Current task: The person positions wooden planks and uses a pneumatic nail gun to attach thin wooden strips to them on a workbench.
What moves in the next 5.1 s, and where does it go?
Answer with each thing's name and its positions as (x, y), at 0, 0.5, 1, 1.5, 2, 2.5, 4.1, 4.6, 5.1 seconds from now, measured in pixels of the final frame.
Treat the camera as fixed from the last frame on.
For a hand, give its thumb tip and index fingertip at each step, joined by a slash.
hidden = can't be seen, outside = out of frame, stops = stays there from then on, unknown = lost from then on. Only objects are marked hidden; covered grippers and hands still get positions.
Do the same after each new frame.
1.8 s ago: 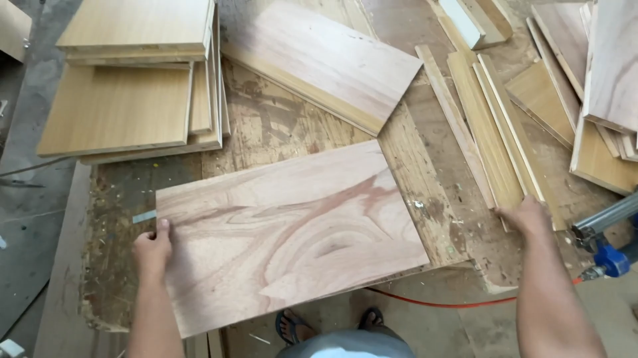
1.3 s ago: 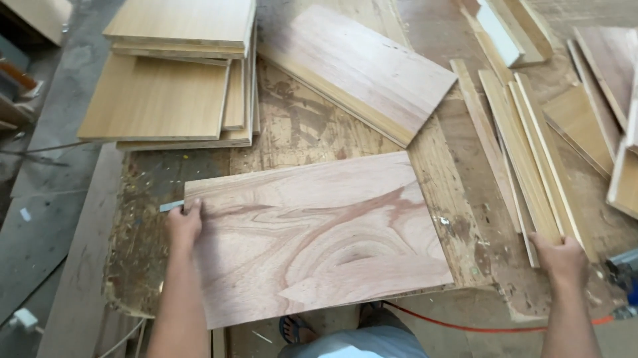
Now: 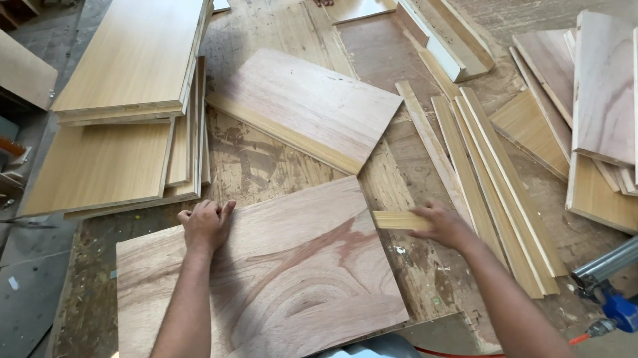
large plywood panel with reddish grain: (261, 276) (260, 275) (260, 276) (264, 286) (254, 279) (255, 270) (243, 279) stops
blue pneumatic nail gun: (613, 290) (613, 290) (613, 290) (613, 290) (613, 290) (613, 290) hidden hidden outside
thin wooden strip: (399, 221) (394, 236) (367, 201) hidden hidden hidden hidden hidden hidden
left hand: (234, 202)/(220, 219) (234, 203)/(221, 217) (234, 204)/(221, 218) (243, 209)/(228, 215) (392, 327)/(407, 298) (398, 323)/(409, 304) (403, 322)/(408, 309) (407, 325)/(406, 313) (411, 325)/(407, 311)
right hand: (408, 237)/(409, 215) (397, 229)/(413, 229) (373, 209)/(364, 199) (413, 234)/(410, 230) (413, 307)/(407, 295) (422, 304)/(417, 299) unknown

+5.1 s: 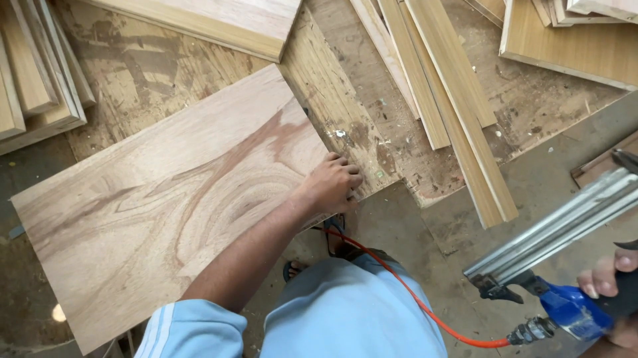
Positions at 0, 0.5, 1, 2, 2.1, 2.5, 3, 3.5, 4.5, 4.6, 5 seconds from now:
blue pneumatic nail gun: (573, 264) (553, 238) (551, 230) (535, 215) (530, 216) (446, 216) (390, 203) (394, 207) (430, 233) (418, 240) (359, 238)
left hand: (358, 203)/(353, 192) (351, 207)/(356, 191) (355, 208)/(354, 194) (355, 208)/(355, 192) (357, 205)/(356, 193) (340, 168)/(354, 153) (311, 147)/(308, 119) (313, 147)/(312, 121) (281, 232)/(286, 219) (274, 237)/(281, 222) (258, 253)/(265, 238)
right hand: (613, 308)/(622, 269) (617, 246)/(575, 248) (602, 239)/(561, 246) (535, 220)/(522, 227) (526, 218)/(522, 222) (434, 221)/(431, 213) (376, 203)/(387, 202) (376, 213)/(389, 210) (416, 222)/(420, 218) (406, 232)/(413, 233) (343, 243)/(362, 254)

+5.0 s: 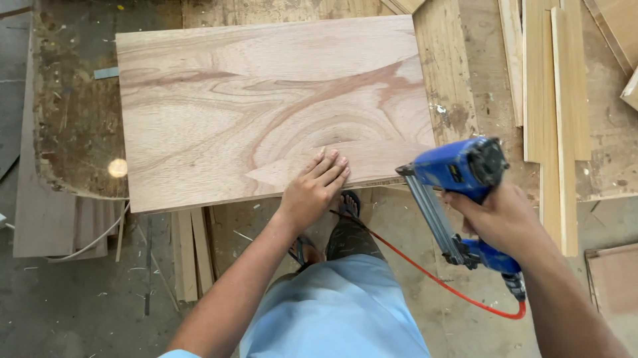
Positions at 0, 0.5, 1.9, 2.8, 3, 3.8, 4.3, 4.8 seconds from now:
blue pneumatic nail gun: (462, 199) (448, 189) (449, 185) (395, 184) (399, 188) (410, 193) (460, 198) (442, 199)
left hand: (337, 181)/(350, 170) (336, 181)/(350, 169) (335, 180)/(348, 168) (317, 184)/(322, 171) (317, 183)/(321, 172) (316, 183)/(322, 170) (172, 212)/(123, 189) (168, 220)/(136, 195)
right hand: (447, 197)/(459, 214) (431, 186)/(454, 220) (432, 185)/(443, 201) (381, 188)/(396, 193) (382, 191)/(401, 199) (401, 197)/(418, 206) (442, 188)/(443, 181) (426, 195)/(429, 192)

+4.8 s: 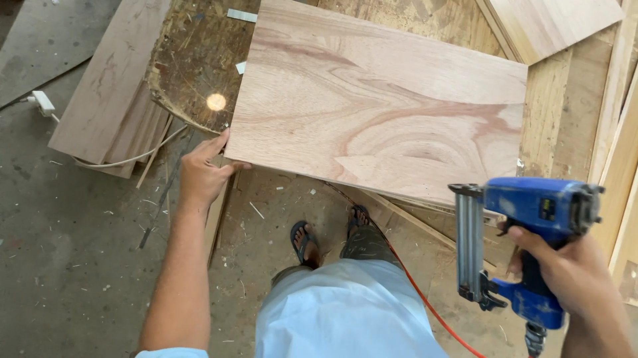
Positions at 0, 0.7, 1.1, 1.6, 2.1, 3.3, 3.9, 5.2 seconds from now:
blue pneumatic nail gun: (523, 241) (433, 198) (432, 196) (439, 211) (388, 183) (447, 217) (319, 185) (308, 191)
left hand: (246, 165)/(228, 131) (227, 164)/(241, 138) (228, 162)/(240, 137) (230, 166)/(238, 136) (234, 166)/(239, 140) (231, 170)/(238, 138) (229, 164)/(235, 138) (229, 165)/(229, 134)
right hand: (510, 231)/(509, 230) (417, 200)/(431, 208) (420, 198)/(441, 218) (429, 212)/(446, 228) (378, 184)/(385, 190) (433, 212)/(435, 209) (304, 183)/(312, 199) (295, 188)/(311, 211)

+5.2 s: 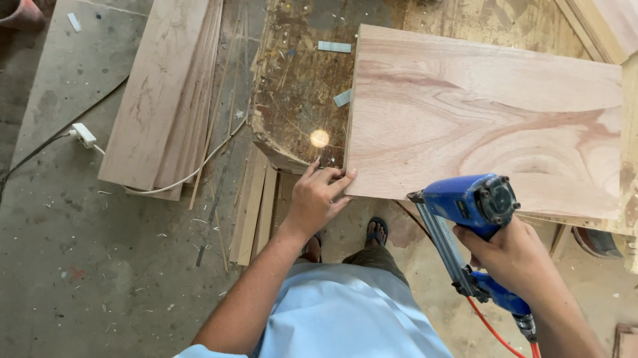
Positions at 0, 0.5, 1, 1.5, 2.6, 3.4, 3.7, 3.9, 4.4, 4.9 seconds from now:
large plywood panel with reddish grain: (485, 124) (485, 124) (485, 124) (485, 124) (485, 124) (485, 124) (485, 130) (481, 130) (474, 126) (507, 140)
blue pneumatic nail gun: (471, 231) (424, 214) (427, 216) (435, 228) (413, 218) (421, 225) (461, 240) (549, 277) outside outside
left hand: (348, 200)/(354, 173) (343, 185)/(351, 172) (324, 179)/(351, 175) (325, 179)/(351, 174) (358, 159)/(334, 128) (357, 158)/(337, 136) (357, 153)/(345, 155) (370, 156)/(348, 156) (384, 128)/(363, 134) (383, 156)/(373, 163)
right hand: (459, 229)/(474, 249) (412, 215)/(416, 222) (414, 216)/(426, 224) (420, 227)/(434, 241) (403, 226)/(405, 219) (412, 229)/(421, 227) (448, 242)/(453, 237) (546, 266)/(545, 275) outside outside

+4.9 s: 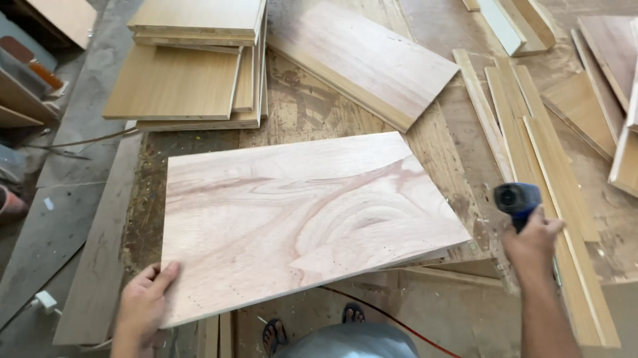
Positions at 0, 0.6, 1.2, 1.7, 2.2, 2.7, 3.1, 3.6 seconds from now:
large plywood panel with reddish grain: (304, 217) (302, 208) (293, 198) (244, 186) (305, 275) (318, 284) (332, 307) (356, 317)
blue pneumatic nail gun: (523, 214) (503, 217) (478, 221) stops
left hand: (178, 265)/(184, 271) (137, 262)/(158, 280) (137, 253)/(141, 237) outside (86, 195)/(114, 224) (134, 185)/(164, 185) (170, 160)/(165, 188) (187, 153)/(139, 109)
right hand: (506, 221)/(541, 207) (472, 203)/(509, 179) (403, 191)/(400, 169) (452, 83)/(459, 57) (377, 182)/(412, 172) (402, 181)/(419, 184) (485, 298)/(545, 316) (498, 304)/(526, 353)

